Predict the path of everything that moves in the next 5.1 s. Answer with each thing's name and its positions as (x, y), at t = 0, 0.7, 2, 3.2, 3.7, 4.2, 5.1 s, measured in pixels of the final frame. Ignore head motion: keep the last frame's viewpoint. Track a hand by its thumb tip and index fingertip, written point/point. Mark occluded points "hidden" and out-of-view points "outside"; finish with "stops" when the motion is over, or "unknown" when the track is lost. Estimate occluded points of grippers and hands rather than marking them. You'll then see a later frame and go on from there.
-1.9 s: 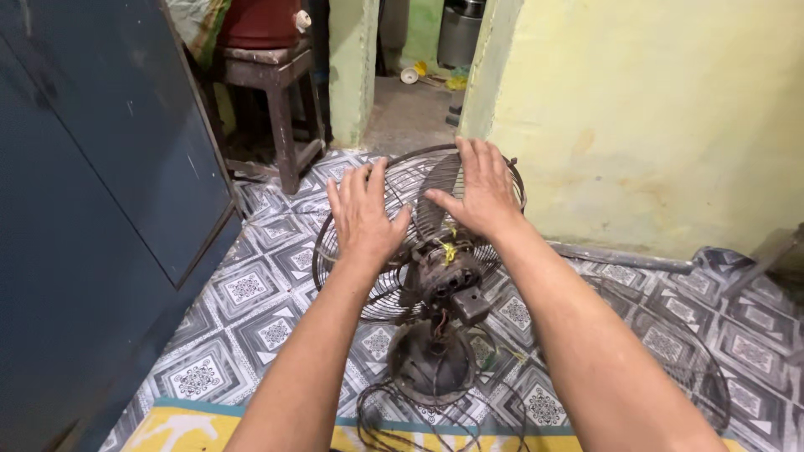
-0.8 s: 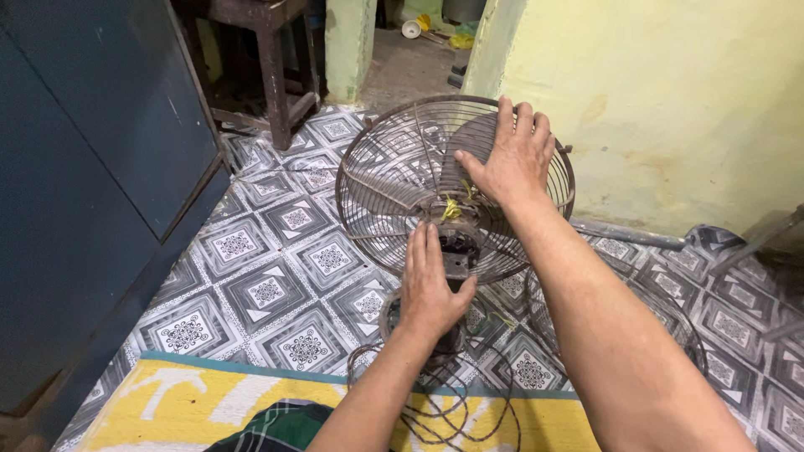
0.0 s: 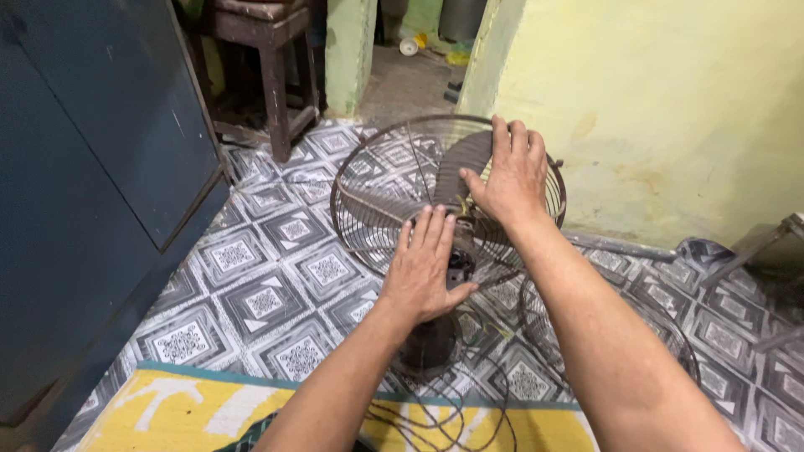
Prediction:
left hand: (476, 284)/(447, 210) (437, 239)/(452, 225) (437, 242)/(451, 224) (432, 249)/(445, 224) (430, 269)/(446, 228) (429, 267)/(447, 224) (456, 164)/(442, 102)
right hand: (464, 174)/(500, 116) (468, 180)/(503, 122) (465, 250)/(460, 223) (468, 256)/(462, 226) (478, 204)/(494, 164) (467, 171)/(502, 121) (469, 168)/(508, 123)

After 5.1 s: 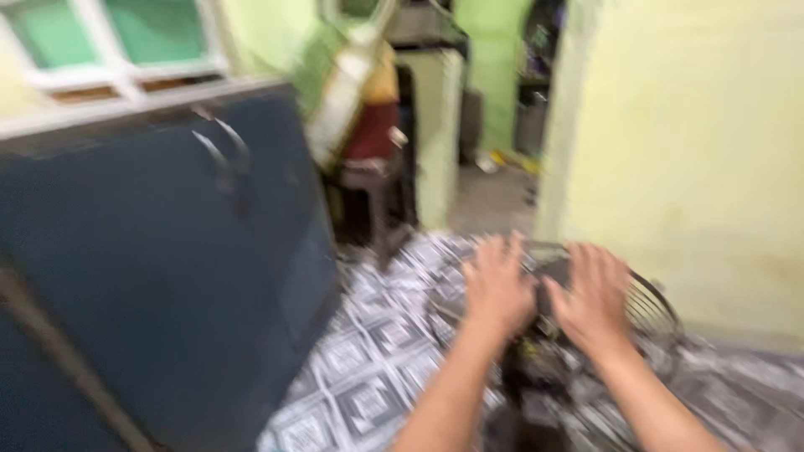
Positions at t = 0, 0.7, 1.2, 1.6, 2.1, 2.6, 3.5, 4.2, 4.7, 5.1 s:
old metal table fan: (543, 362) (533, 349) (546, 367) (548, 368) (540, 372) (542, 373) (540, 383) (552, 391) stops
left hand: (532, 279)/(512, 231) (526, 274)/(505, 232) (536, 286)/(519, 245) (536, 285)/(518, 246) (534, 284)/(514, 245) (534, 287)/(514, 247) (519, 287)/(506, 262) (525, 299)/(508, 264) (519, 305)/(503, 264) (521, 306)/(505, 266)
right hand: (546, 281)/(573, 241) (538, 274)/(564, 233) (552, 289)/(578, 248) (549, 288)/(573, 247) (548, 287)/(573, 247) (546, 289)/(572, 249) outside/(575, 419) (565, 317)/(609, 269) (556, 320)/(596, 275) (556, 321)/(598, 280)

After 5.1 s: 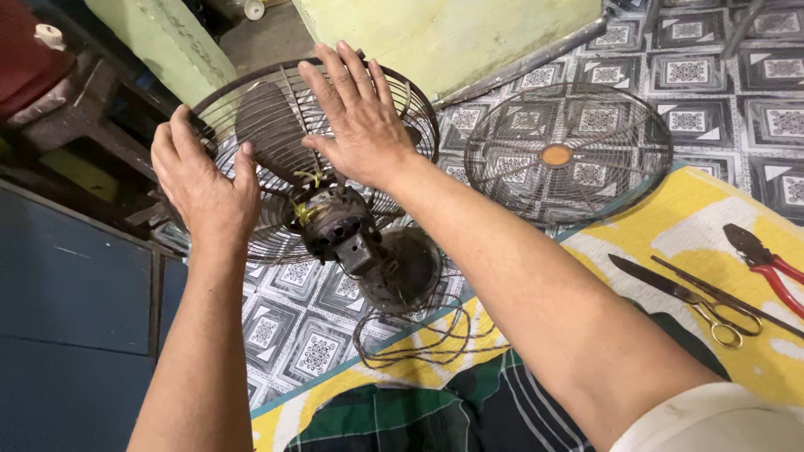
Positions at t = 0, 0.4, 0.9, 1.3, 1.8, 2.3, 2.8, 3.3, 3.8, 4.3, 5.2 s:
old metal table fan: (335, 217) (330, 221) (327, 222) (330, 221) (324, 230) (330, 316) (317, 314) (309, 230) (342, 275) (317, 270) (321, 206)
left hand: (247, 151)/(182, 110) (244, 150)/(175, 106) (242, 152)/(172, 106) (242, 155)/(170, 112) (237, 171)/(160, 129) (321, 315)/(237, 340) (363, 312)/(306, 308) (357, 236)/(297, 231) (381, 303)/(354, 284) (374, 275)/(330, 271) (311, 189)/(258, 185)
right hand: (307, 143)/(306, 66) (304, 143)/(306, 62) (304, 147)/(306, 68) (305, 145)/(302, 65) (301, 158)/(294, 56) (309, 269)/(309, 173) (310, 291)/(292, 217) (326, 215)/(314, 170) (387, 336)/(385, 334) (301, 273)/(277, 245) (358, 255)/(371, 247)

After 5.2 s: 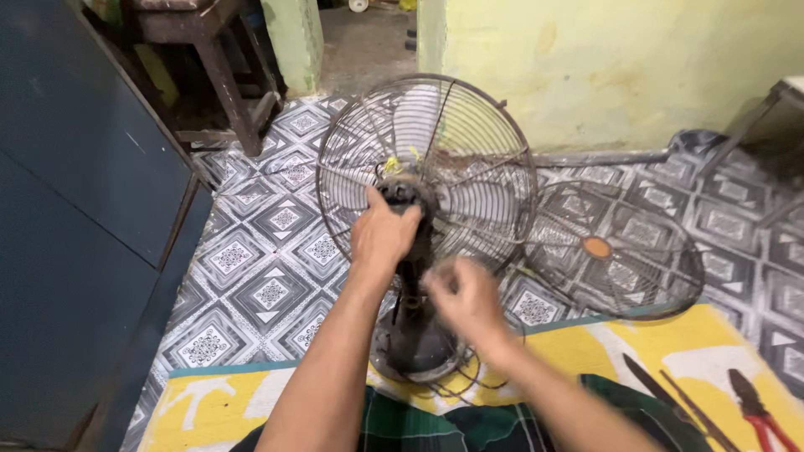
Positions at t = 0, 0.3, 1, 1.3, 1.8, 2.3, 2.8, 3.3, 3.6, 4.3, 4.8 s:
old metal table fan: (415, 226) (416, 223) (413, 258) (411, 261) (400, 274) stops
thin red and yellow motor wires: hidden hidden hidden hidden (394, 272) (394, 272) (394, 272) (396, 284) (366, 261) (352, 267) (357, 267)
left hand: (415, 209)/(363, 187) (429, 185)/(390, 170) (425, 199)/(400, 208) (419, 195)/(392, 199) (326, 280)/(314, 249) (341, 317)/(333, 287) (339, 318)/(329, 287) (391, 294)/(378, 281) (344, 278)/(343, 280) (344, 288)/(344, 289) (353, 274)/(351, 258)
right hand: (431, 281)/(441, 277) (404, 310)/(434, 287) (404, 305)/(421, 303) (410, 308)/(422, 299) (496, 276)/(506, 236) (482, 305)/(487, 259) (481, 303)/(487, 256) (473, 310)/(479, 260) (474, 313)/(478, 264) (418, 285)/(419, 266) (409, 273)/(406, 249)

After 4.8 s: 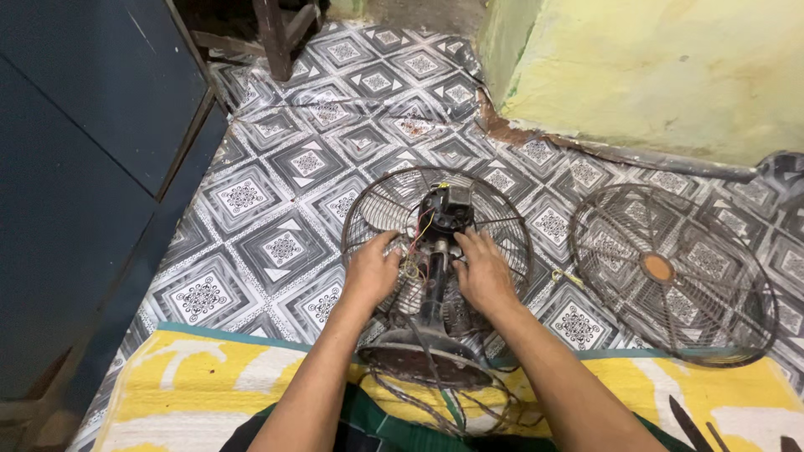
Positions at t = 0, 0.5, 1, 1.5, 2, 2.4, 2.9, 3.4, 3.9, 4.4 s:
thin red and yellow motor wires: (413, 255) (431, 253) (431, 253) (431, 253) (431, 253) (431, 253) (431, 253) (431, 253) (431, 253) (427, 239)
left hand: (396, 252)/(395, 233) (422, 228)/(425, 207) (431, 210)/(434, 207) (425, 218)/(435, 193) (419, 227)/(430, 205) (430, 214)/(438, 207) (401, 185)/(401, 190) (451, 205)/(458, 175) (443, 209)/(456, 186) (407, 239)/(409, 225)
right hand: (459, 263)/(460, 234) (465, 236)/(459, 191) (470, 214)/(459, 192) (472, 215)/(457, 182) (470, 211)/(457, 183) (468, 209)/(458, 185) (465, 207)/(455, 188) (468, 219)/(460, 183) (471, 229)/(459, 191) (474, 226)/(458, 192)

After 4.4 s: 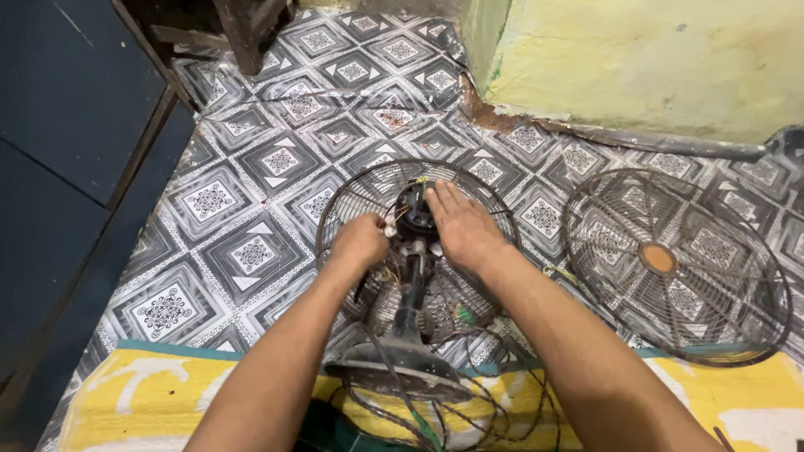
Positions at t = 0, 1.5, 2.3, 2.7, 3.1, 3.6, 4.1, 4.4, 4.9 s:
thin red and yellow motor wires: (392, 245) (385, 274) (385, 274) (385, 274) (385, 274) (385, 274) (379, 264) stops
left hand: (379, 241)/(381, 225) (377, 259)/(407, 231) (379, 298)/(370, 261) (362, 278)/(362, 235) (351, 270)/(359, 236) (338, 269)/(364, 232) (345, 263)/(368, 233) (369, 254)/(377, 241) (358, 250)/(366, 239)
right hand: (450, 227)/(431, 189) (450, 236)/(434, 190) (398, 263)/(372, 241) (386, 247)/(370, 228) (401, 238)/(387, 217) (397, 245)/(402, 222) (388, 256)/(390, 242) (397, 252)/(396, 240) (390, 249)/(382, 230)

